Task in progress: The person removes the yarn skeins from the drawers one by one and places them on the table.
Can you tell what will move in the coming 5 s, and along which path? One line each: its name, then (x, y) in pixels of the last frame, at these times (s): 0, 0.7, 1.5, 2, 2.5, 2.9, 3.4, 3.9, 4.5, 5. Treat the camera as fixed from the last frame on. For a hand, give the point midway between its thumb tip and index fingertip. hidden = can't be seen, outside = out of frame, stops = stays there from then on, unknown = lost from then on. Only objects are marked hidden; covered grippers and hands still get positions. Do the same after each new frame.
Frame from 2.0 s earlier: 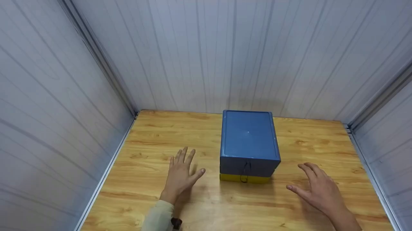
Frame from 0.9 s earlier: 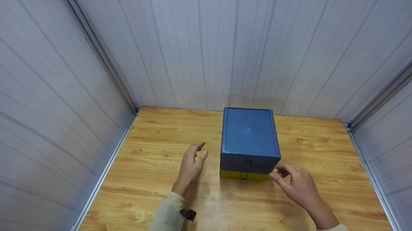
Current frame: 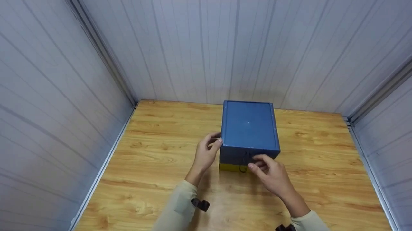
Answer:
top blue plastic drawer: (248, 153) (249, 154) (250, 160) (251, 167) (251, 167) (252, 169) stops
right hand: (247, 161) (242, 161) (244, 171) (246, 180) (246, 187) (246, 193) (247, 200) (247, 204) (261, 199) (261, 180)

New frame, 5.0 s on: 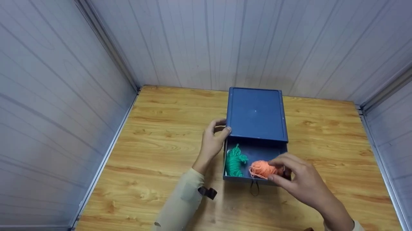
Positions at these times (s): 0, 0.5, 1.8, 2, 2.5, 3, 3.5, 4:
orange yarn skein: (266, 169) (265, 168) (265, 162) (269, 160) (282, 155) (300, 152) (301, 150) (298, 151)
right hand: (267, 171) (258, 167) (257, 161) (261, 159) (276, 153) (295, 150) (295, 145) (293, 145)

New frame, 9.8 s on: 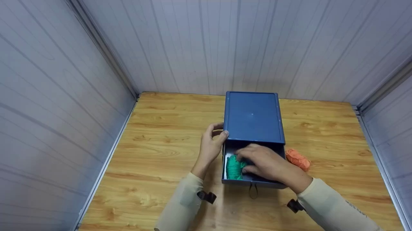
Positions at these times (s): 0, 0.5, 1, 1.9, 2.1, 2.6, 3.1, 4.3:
green yarn skein: (236, 167) (237, 167) (237, 168) (245, 165) (247, 164) (255, 157) (266, 149) (308, 144)
right hand: (237, 165) (234, 164) (233, 164) (245, 161) (247, 161) (257, 155) (269, 149) (312, 145)

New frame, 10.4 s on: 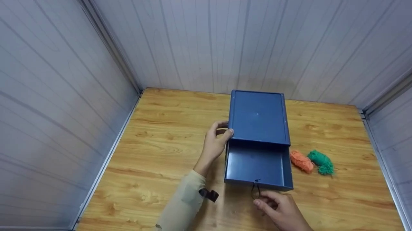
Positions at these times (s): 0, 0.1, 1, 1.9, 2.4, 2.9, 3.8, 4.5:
top blue plastic drawer: (258, 166) (258, 166) (259, 161) (258, 152) (257, 149) stops
right hand: (252, 197) (252, 197) (254, 188) (252, 168) (251, 161) (250, 157) (249, 163) (246, 166)

